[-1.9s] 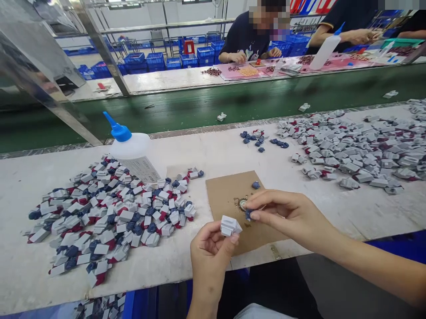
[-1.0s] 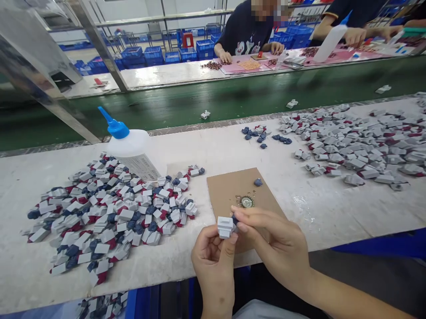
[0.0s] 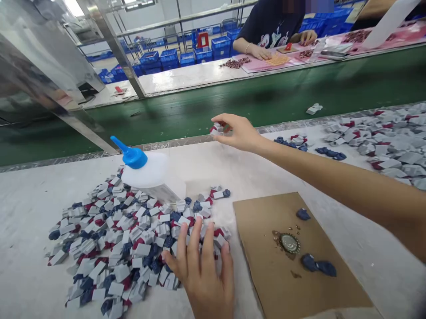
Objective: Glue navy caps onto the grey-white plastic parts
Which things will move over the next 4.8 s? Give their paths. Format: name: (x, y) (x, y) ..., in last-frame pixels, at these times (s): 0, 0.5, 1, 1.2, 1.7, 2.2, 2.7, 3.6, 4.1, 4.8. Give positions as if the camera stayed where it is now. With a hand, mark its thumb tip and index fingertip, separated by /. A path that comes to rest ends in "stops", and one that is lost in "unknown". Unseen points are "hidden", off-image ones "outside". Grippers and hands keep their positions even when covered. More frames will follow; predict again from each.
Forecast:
grey-white plastic part: (217, 129) (310, 281) (272, 275) (268, 274) (268, 282) (270, 277) (285, 298) (297, 318) (221, 234) (226, 235)
navy cap: hidden hidden (305, 153) (298, 151) (296, 186) (292, 243) (302, 257) (307, 309) (238, 244) (237, 242)
grey-white plastic part: (314, 109) (314, 109) (314, 109) (314, 109) (314, 109) (314, 109) (314, 109) (314, 109) (314, 109) (249, 221)
left hand: (221, 245)/(218, 227) (308, 273)/(292, 262) (276, 272)/(264, 263) (272, 273)/(264, 265) (273, 281)/(265, 271) (275, 281)/(269, 271) (293, 298)/(282, 284) outside/(304, 312) (232, 256)/(234, 238) (246, 262)/(233, 237)
right hand: (216, 136)/(211, 123) (313, 172)/(301, 148) (308, 156)/(300, 154) (302, 155)/(292, 153) (307, 192)/(300, 195) (306, 252)/(289, 247) (313, 266)/(292, 247) outside (217, 147)/(218, 150) (273, 239)/(250, 221)

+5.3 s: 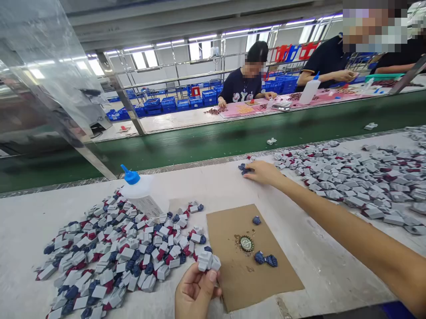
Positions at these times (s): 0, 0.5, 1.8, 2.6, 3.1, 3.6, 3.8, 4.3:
grey-white plastic part: (208, 261) (199, 260) (215, 276) (222, 285) (178, 234) hidden hidden hidden
navy cap: (247, 170) (244, 204) (242, 259) (241, 283) hidden hidden hidden hidden
grey-white plastic part: (272, 141) (272, 141) (272, 141) (272, 141) (272, 141) (213, 163) (222, 217) (210, 238)
left hand: (218, 269)/(212, 263) (213, 266)/(210, 262) (232, 279)/(228, 276) (236, 297)/(233, 292) (192, 247)/(189, 234) (190, 240)/(183, 224) (216, 226)/(211, 215) (217, 240)/(209, 238)
right hand: (245, 173)/(245, 170) (246, 206)/(240, 204) (241, 260)/(239, 253) (239, 293)/(250, 295) (209, 168)/(210, 166) (211, 169)/(210, 159) (226, 218)/(214, 207) (263, 178)/(263, 179)

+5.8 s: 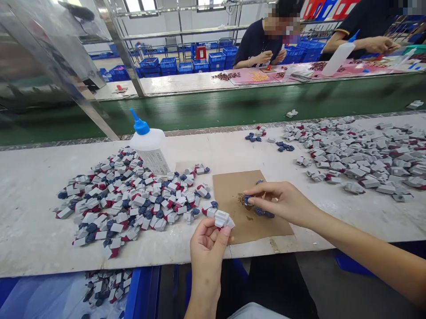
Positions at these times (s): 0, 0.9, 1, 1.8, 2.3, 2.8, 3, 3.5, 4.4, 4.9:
grey-white plastic part: (224, 220) (228, 228) (227, 229) (229, 232) (224, 229) (229, 230) (226, 225) (238, 227) (191, 205) hidden
navy cap: (248, 201) (240, 225) (241, 227) (242, 222) (240, 220) (240, 224) (237, 223) (250, 228) hidden hidden
pile of navy-capped grey and red parts: (130, 199) (130, 199) (130, 199) (130, 199) (130, 199) (130, 199) (130, 199) (130, 199) (126, 197) (112, 204)
left hand: (230, 223)/(224, 221) (238, 230)/(230, 228) (238, 232)/(231, 227) (235, 233)/(227, 228) (235, 229)/(228, 225) (236, 236)/(232, 231) (233, 232)/(229, 231) (244, 231)/(237, 230) (205, 211)/(201, 193) (175, 211)/(171, 193)
right hand: (249, 200)/(242, 197) (249, 228)/(250, 231) (252, 230)/(252, 235) (246, 227)/(245, 227) (243, 222)/(244, 223) (243, 227)/(248, 233) (238, 225)/(243, 230) (220, 174)/(215, 212) (198, 177)/(191, 186) (173, 182)/(172, 178)

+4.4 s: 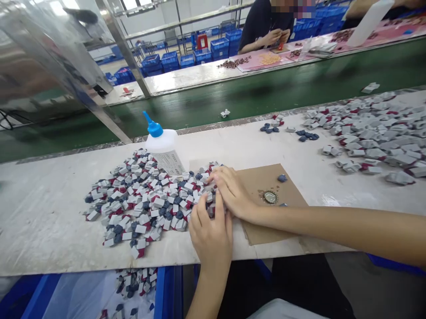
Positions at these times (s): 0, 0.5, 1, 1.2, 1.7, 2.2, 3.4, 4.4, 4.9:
grey-white plastic part: (225, 113) (225, 113) (225, 113) (225, 113) (191, 119) (275, 177) (231, 210) (251, 220) (261, 229)
navy cap: hidden hidden hidden hidden hidden hidden (273, 177) (273, 203) (270, 220)
pile of navy-capped grey and red parts: (146, 199) (134, 206) (126, 200) (133, 198) (139, 200) (135, 202) stops
left hand: (227, 211)/(220, 193) (195, 212)/(189, 193) (175, 216)/(174, 195) (179, 215)/(171, 195) (187, 234)/(184, 214) (253, 188)/(243, 175) (237, 212)/(229, 208) (263, 221)/(253, 218) (282, 230)/(266, 225)
right hand: (218, 177)/(210, 186) (190, 182)/(188, 178) (178, 192)/(179, 181) (200, 144)/(197, 137) (194, 123)/(195, 120) (269, 190)/(252, 168) (289, 171)/(280, 173) (276, 202)/(269, 197) (282, 222)/(273, 217)

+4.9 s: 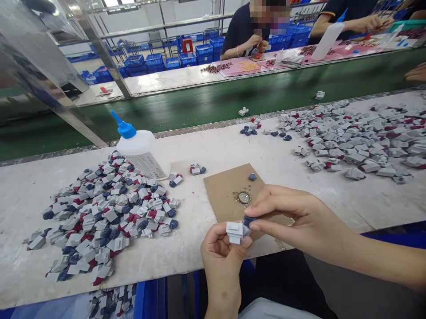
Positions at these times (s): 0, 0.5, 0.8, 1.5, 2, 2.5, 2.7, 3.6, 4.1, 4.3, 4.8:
grey-white plastic part: (237, 231) (226, 227) (214, 221) (187, 211) hidden hidden hidden hidden hidden hidden hidden
navy cap: (248, 221) (236, 219) (224, 219) (196, 213) hidden hidden hidden hidden hidden hidden hidden
grey-white plastic part: (244, 112) (244, 112) (244, 112) (212, 113) (226, 151) (218, 157) (215, 162) (215, 162) (236, 170) (233, 169) (231, 170)
navy cap: hidden hidden hidden hidden hidden (259, 127) (254, 165) (242, 191) (245, 171) (247, 170) (239, 171)
left hand: (253, 232)/(240, 228) (236, 227)/(228, 230) (217, 217)/(213, 223) unknown
right hand: (253, 224)/(244, 220) (243, 221)/(230, 215) (227, 221)/(214, 216) (211, 121)/(209, 112) (244, 141)/(241, 132) (249, 135)/(251, 134) (249, 167)/(255, 169) (241, 186)/(248, 193) (243, 162)/(246, 171) (246, 163)/(248, 173) (239, 165)/(242, 177)

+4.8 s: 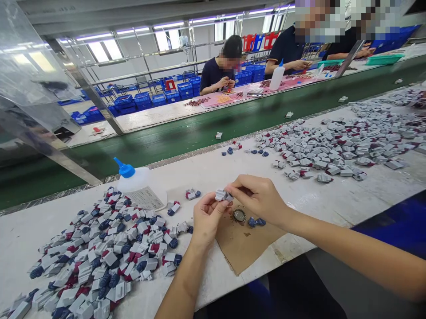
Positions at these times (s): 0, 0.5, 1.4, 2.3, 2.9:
grey-white plastic part: (222, 195) (220, 194) (237, 199) (214, 186) (212, 204)
navy cap: (230, 193) (227, 194) (243, 205) (225, 194) (221, 209)
left hand: (229, 200)/(226, 194) (226, 200)/(223, 195) (242, 211)/(239, 199) (220, 193)/(220, 188) (209, 199)/(214, 196)
right hand: (228, 188)/(233, 198) (225, 186)/(229, 196) (226, 161)/(219, 192) (221, 152)/(209, 171) (197, 167)/(190, 205)

